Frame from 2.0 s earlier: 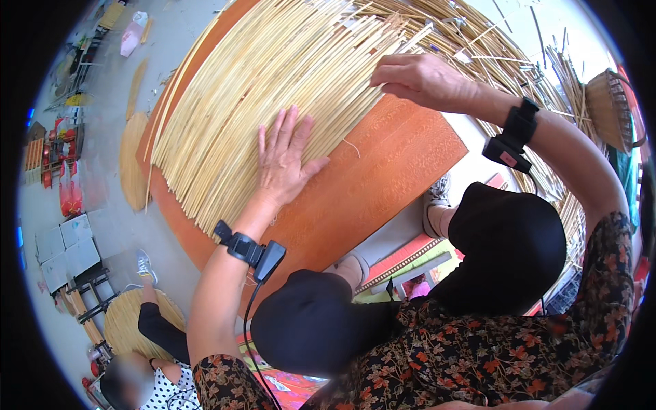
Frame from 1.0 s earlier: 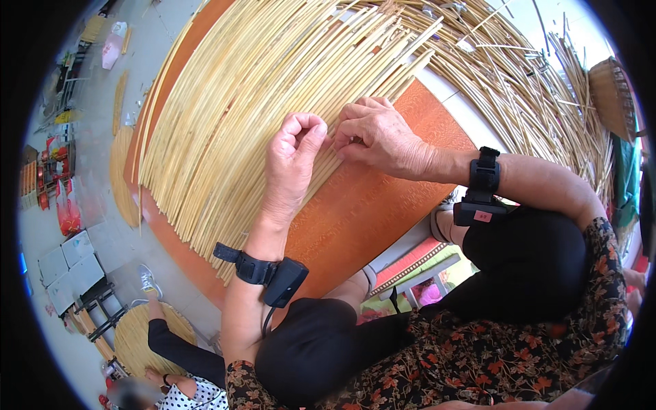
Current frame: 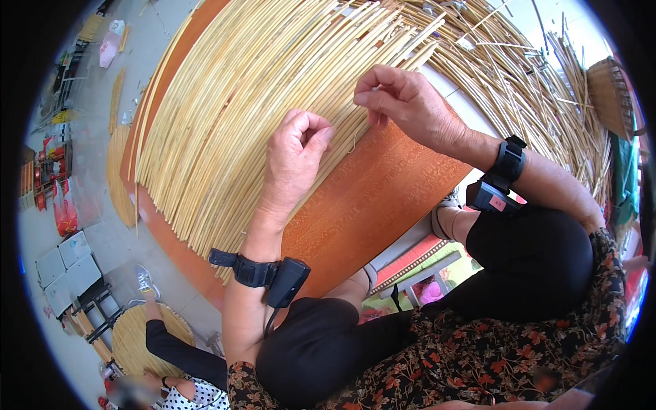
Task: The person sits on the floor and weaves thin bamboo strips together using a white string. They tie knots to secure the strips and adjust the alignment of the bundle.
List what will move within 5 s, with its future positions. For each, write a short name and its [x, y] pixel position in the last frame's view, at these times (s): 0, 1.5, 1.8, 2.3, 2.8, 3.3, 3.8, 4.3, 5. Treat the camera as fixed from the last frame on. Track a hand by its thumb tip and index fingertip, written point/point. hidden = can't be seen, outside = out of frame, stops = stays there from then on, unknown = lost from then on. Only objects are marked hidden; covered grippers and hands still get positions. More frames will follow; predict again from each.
left hand: [334, 133]/[329, 134] [357, 147]/[346, 144] [345, 141]/[346, 129] [343, 150]/[346, 142] [325, 128]/[322, 128] [303, 130]/[304, 118] [327, 135]/[321, 144] [325, 128]/[322, 151] [322, 141]/[326, 134]
right hand: [360, 98]/[361, 100] [363, 124]/[362, 126] [365, 123]/[362, 124] [371, 112]/[368, 115] [337, 146]/[339, 146] [340, 136]/[342, 142] [338, 144]/[339, 145] [338, 147]/[337, 147] [341, 139]/[339, 145]

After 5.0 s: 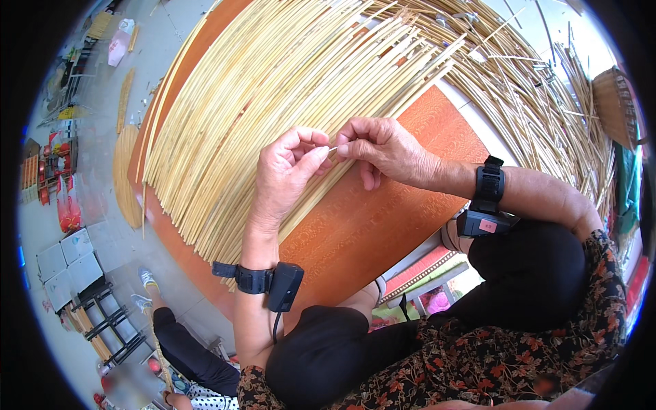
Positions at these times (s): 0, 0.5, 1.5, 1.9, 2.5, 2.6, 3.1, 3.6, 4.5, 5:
length of white string: hidden hidden [256, 314] [264, 307] [269, 301] [269, 302] [275, 311] [408, 275] [425, 200] [412, 114]
left hand: [325, 149]/[328, 142] [328, 150]/[331, 148] [220, 243]/[218, 235] [280, 308]/[274, 306] [276, 303]/[274, 304] [276, 303]/[274, 304] [267, 295]/[269, 298] [377, 237]/[380, 240] [409, 193]/[406, 193] [351, 126]/[358, 129]
right hand: [343, 147]/[341, 152] [345, 147]/[343, 153] [372, 129]/[372, 135] [388, 104]/[386, 106] [445, 166]/[443, 162] [441, 182]/[440, 178] [455, 196]/[450, 194] [432, 200]/[416, 193] [419, 197]/[416, 193] [385, 104]/[373, 106]

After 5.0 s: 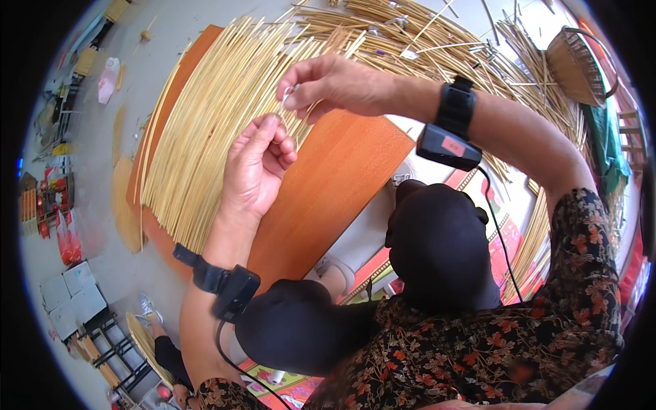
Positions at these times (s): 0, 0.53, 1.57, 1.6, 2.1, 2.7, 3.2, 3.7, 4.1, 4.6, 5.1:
length of white string: [286, 98] [320, 116] [315, 157] [314, 156] [307, 158] stops
sewing needle: hidden [312, 106] [299, 153] [299, 152] [294, 153] [293, 153] [294, 153] [295, 153] [293, 149] [293, 148] [294, 144]
left hand: [268, 119]/[275, 121] [267, 142]/[270, 137] [285, 152]/[285, 152] [285, 152]/[285, 152] [282, 153]/[286, 153] [282, 154]/[285, 154] [284, 156]/[285, 155] [285, 155]/[286, 154] [285, 155]/[286, 155] [283, 152]/[287, 149] [277, 152]/[281, 151]
right hand: [286, 98]/[283, 103] [316, 108]/[318, 120] [314, 154]/[309, 158] [314, 154]/[309, 158] [309, 155]/[302, 158] [307, 155]/[300, 157] [308, 155]/[300, 158] [308, 155]/[303, 158] [305, 152]/[301, 156] stops

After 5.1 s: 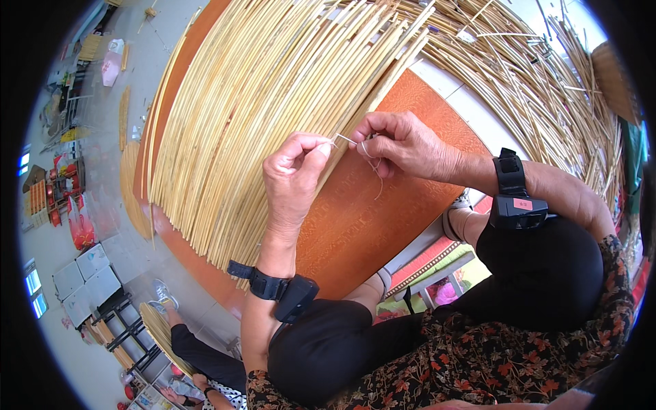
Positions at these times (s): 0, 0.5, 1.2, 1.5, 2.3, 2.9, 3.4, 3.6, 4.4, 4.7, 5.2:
length of white string: [371, 161] [372, 159] [371, 163] [373, 158] [358, 161] [365, 151] [377, 149] [377, 149] [370, 149] [374, 151] [409, 145]
sewing needle: [347, 138] [348, 133] [347, 143] [348, 129] [340, 124] hidden hidden hidden hidden hidden [401, 117]
left hand: [325, 149]/[330, 147] [325, 152]/[333, 149] [326, 153]/[333, 151] [325, 153]/[331, 154] [321, 149]/[328, 151] [312, 147]/[319, 152] [310, 145]/[317, 149] [332, 154]/[331, 145] [335, 154]/[334, 152] [338, 169]/[336, 151] [343, 186]/[338, 138]
right hand: [365, 145]/[357, 149] [367, 141]/[359, 146] [364, 148]/[354, 152] [368, 136]/[359, 143] [355, 150]/[348, 145] [373, 150]/[370, 141] [375, 130]/[376, 124] [369, 114]/[370, 112] [390, 155]/[383, 149] [397, 150]/[393, 141] [411, 119]/[416, 125]

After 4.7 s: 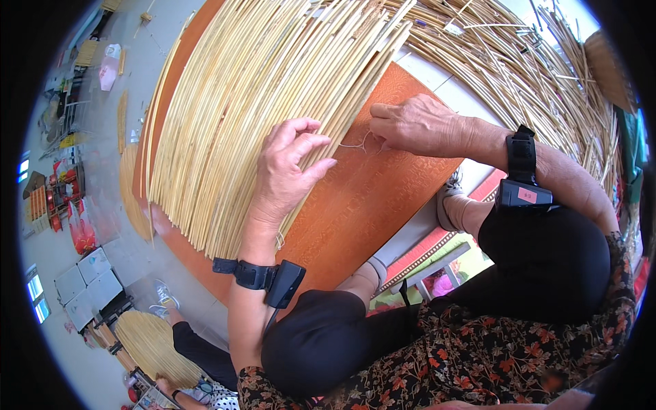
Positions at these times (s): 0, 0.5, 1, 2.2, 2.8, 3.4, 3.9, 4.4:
mat of thin bamboo strips: [256, 109] [256, 109] [236, 125] [233, 169] [234, 167] [250, 185] [244, 174] [247, 165]
length of white string: [363, 141] [396, 133] [478, 49] hidden hidden hidden [415, 202] [404, 201]
left hand: [328, 160]/[326, 143] [335, 177]/[328, 131] [300, 184]/[272, 147] [276, 268]/[241, 243] [299, 231]/[271, 195] [337, 173]/[292, 159] [317, 187]/[277, 161] [285, 198]/[245, 183]
right hand: [386, 140]/[382, 132] [397, 109]/[403, 114] [461, 28]/[471, 40] [335, 297]/[338, 278] [438, 187]/[449, 177] [419, 170]/[428, 162] [412, 175]/[421, 166] [393, 176]/[406, 166]

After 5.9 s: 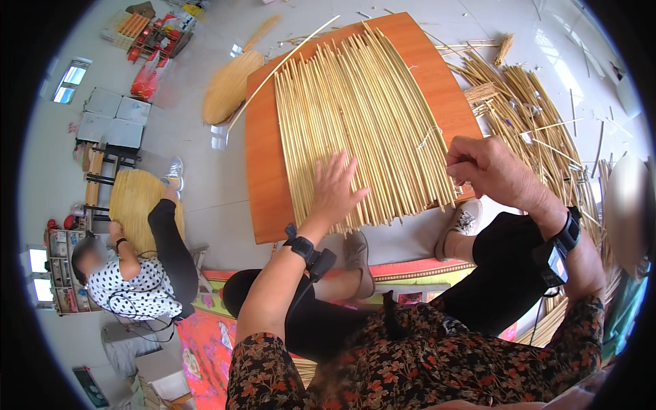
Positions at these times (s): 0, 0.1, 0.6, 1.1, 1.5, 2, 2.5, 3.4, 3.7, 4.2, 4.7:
length of white string: [457, 190] [456, 186] [453, 170] [456, 170] [458, 169] [460, 170] [467, 176] [469, 153] [413, 269] [409, 292] hidden
sewing needle: hidden hidden hidden hidden hidden hidden hidden hidden [435, 197] [485, 233] [427, 264]
left hand: [369, 190]/[353, 157] [346, 189]/[327, 161] [326, 168]/[304, 149] [318, 165]/[299, 147] [311, 155]/[292, 137] [384, 141]/[375, 110] [396, 137]/[385, 108] [451, 157]/[456, 125] [413, 250]/[420, 251] [356, 318]/[353, 325] [291, 335]/[292, 340]
right hand: [453, 170]/[456, 169] [454, 168]/[457, 169] [449, 147]/[455, 153] [442, 155]/[449, 159] [456, 154]/[463, 157] [460, 157]/[465, 159] [465, 160]/[469, 164] [471, 135]/[470, 139] [427, 208]/[424, 209] [482, 236]/[476, 237] [426, 272]/[425, 277]

